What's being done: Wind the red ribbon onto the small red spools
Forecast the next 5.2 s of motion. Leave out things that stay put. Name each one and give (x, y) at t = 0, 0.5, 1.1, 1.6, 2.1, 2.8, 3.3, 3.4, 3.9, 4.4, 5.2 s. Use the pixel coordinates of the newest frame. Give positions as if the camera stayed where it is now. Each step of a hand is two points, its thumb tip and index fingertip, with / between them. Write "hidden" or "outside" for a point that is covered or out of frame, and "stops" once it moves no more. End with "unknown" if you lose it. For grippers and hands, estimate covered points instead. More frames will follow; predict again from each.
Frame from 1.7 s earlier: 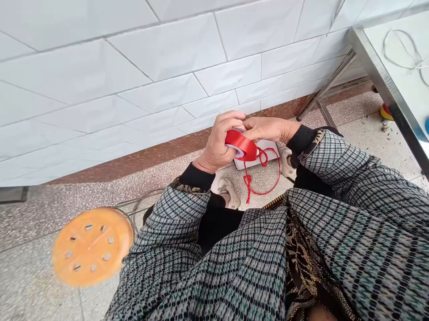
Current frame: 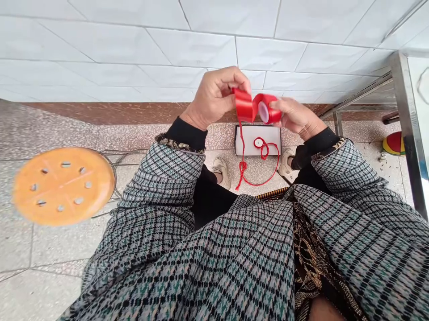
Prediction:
red ribbon spool with white core: (267, 109) (275, 109) (269, 116) (270, 111) (274, 102) (264, 96) (271, 101) (273, 104) (290, 103) (281, 122) (275, 113)
loose twisted red ribbon: (243, 152) (256, 147) (258, 147) (258, 148) (261, 150) (262, 146) (265, 147) stops
left hand: (252, 97)/(247, 96) (256, 124)/(265, 93) (265, 110)/(270, 95) (268, 109)/(268, 109) (266, 113)/(268, 117) (261, 93)/(269, 114) (269, 97)/(274, 122) (271, 100)/(273, 124) (279, 118)/(274, 127) (273, 135)/(275, 130) (266, 102)/(276, 113)
right hand: (265, 101)/(266, 105) (279, 109)/(272, 107) (273, 112)/(264, 111) (272, 109)/(264, 105) (272, 86)/(272, 97) (262, 89)/(263, 84) (281, 103)/(265, 87) (285, 106)/(269, 87) (297, 110)/(285, 90) (281, 133)/(272, 118) (274, 127)/(270, 107)

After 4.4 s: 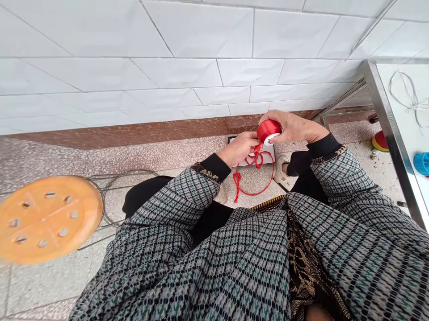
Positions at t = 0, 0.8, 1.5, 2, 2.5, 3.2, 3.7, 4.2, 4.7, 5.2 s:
red ribbon spool with white core: (269, 132) (261, 124) (295, 91) (338, 96) (378, 100) (283, 94) (285, 99) (289, 94) (276, 120) (276, 131)
loose twisted red ribbon: (256, 160) (257, 158) (253, 156) (260, 164) (260, 154) (259, 137) (254, 144) (256, 144) (255, 147) (252, 151)
left hand: (263, 145)/(265, 140) (252, 116)/(263, 124) (251, 146)/(254, 143) (214, 190)/(215, 185) unknown
right hand: (270, 143)/(260, 129) (262, 138)/(256, 119) (295, 102)/(293, 83) outside (386, 97)/(389, 91) (290, 88)/(282, 91) (290, 96)/(281, 96) (295, 93)/(284, 93) (273, 130)/(272, 117) (276, 141)/(269, 129)

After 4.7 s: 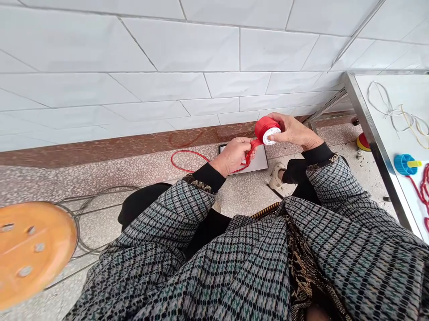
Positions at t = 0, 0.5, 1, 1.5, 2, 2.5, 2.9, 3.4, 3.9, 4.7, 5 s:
red ribbon spool with white core: (267, 130) (268, 141) (266, 150) (264, 145) (267, 135) (261, 136) (257, 134) (251, 135) (245, 130) (253, 162) (250, 163)
loose twisted red ribbon: (248, 158) (245, 162) (194, 162) (194, 162) (193, 161) (195, 161) (243, 164) (248, 162) (242, 162) (214, 181) (212, 180)
left hand: (253, 151)/(255, 151) (253, 155)/(254, 152) (266, 140)/(257, 156) (270, 151)/(263, 156) (258, 151)/(257, 154) (261, 147)/(255, 127) (255, 144)/(253, 125) (245, 144)/(241, 121) (245, 140)/(239, 119) (249, 171)/(262, 155) (248, 170)/(259, 158)
right hand: (265, 141)/(263, 128) (268, 150)/(261, 138) (271, 158)/(266, 151) (267, 151)/(263, 146) (267, 148)/(259, 135) (258, 147)/(259, 135) (258, 137)/(255, 134) (259, 119)/(259, 136) (258, 129)/(255, 128) (257, 149)/(265, 159) (253, 156)/(258, 162)

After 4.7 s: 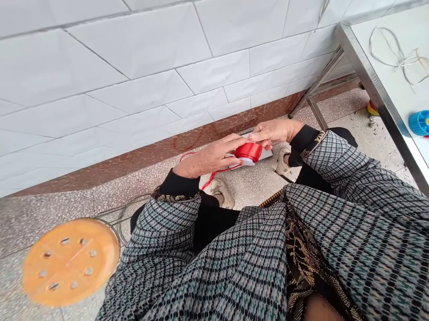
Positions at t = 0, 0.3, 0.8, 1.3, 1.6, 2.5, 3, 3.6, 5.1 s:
red ribbon spool with white core: (247, 152) (244, 154) (233, 129) (234, 130) (236, 128) (244, 109) (242, 112) (240, 117) (219, 113)
loose twisted red ribbon: (210, 178) (209, 178) (239, 157) (239, 157) (239, 156) (200, 161) (233, 157) (234, 157) (192, 156)
left hand: (245, 162)/(256, 144) (244, 161)/(254, 147) (227, 121)/(236, 118) (241, 133)/(232, 117) (246, 133)/(232, 112) (246, 119)/(244, 125) (244, 125)/(232, 107) (244, 132)/(229, 102) (226, 118)/(224, 123)
right hand: (247, 139)/(261, 146) (244, 148)/(254, 151) (228, 128)/(244, 136) (229, 114)/(240, 130) (230, 118)/(236, 124) (245, 90)/(242, 108) (242, 93)/(243, 105) (240, 104)/(244, 110) (212, 110)/(229, 121)

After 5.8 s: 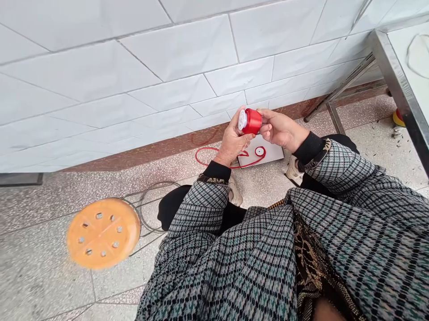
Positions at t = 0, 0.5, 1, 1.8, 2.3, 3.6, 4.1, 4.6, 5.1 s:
red ribbon spool with white core: (249, 121) (246, 117) (250, 121) (245, 119) (255, 116) (250, 120) (259, 120) (259, 125) (255, 121)
loose twisted red ribbon: (241, 156) (245, 155) (242, 157) (214, 157) (216, 159) (248, 150) (215, 158) stops
left hand: (258, 135)/(246, 110) (253, 123)/(248, 125) (257, 133)/(250, 119) (250, 115)/(252, 138) (258, 123)/(253, 123) (259, 125)/(254, 121) (264, 129)/(256, 119) (261, 133)/(254, 114) (264, 130)/(251, 114)
right hand: (254, 109)/(257, 113) (240, 113)/(251, 121) (251, 109)/(253, 113) (237, 111)/(250, 128) (255, 109)/(257, 118) (247, 120)/(252, 126) (259, 109)/(263, 116) (260, 115)/(262, 119) (252, 110)/(257, 121)

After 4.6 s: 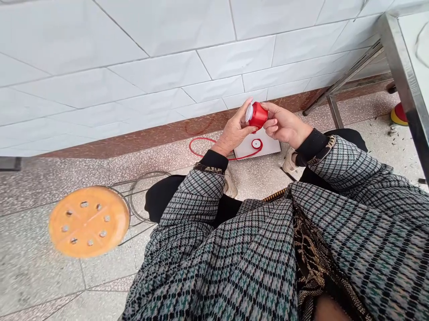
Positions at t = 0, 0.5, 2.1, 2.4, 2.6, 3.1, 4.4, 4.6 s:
red ribbon spool with white core: (256, 114) (252, 109) (332, 58) (295, 64) (278, 63) (264, 63) (262, 88) (263, 89)
loose twisted red ribbon: (208, 148) (207, 147) hidden (232, 143) (216, 137) (211, 135) stops
right hand: (258, 104)/(260, 108) (249, 96)/(255, 109) (342, 45)/(329, 47) (300, 48)/(293, 63) (279, 42)/(279, 71) (255, 64)/(266, 85) (260, 69)/(269, 82) (264, 75)/(270, 83)

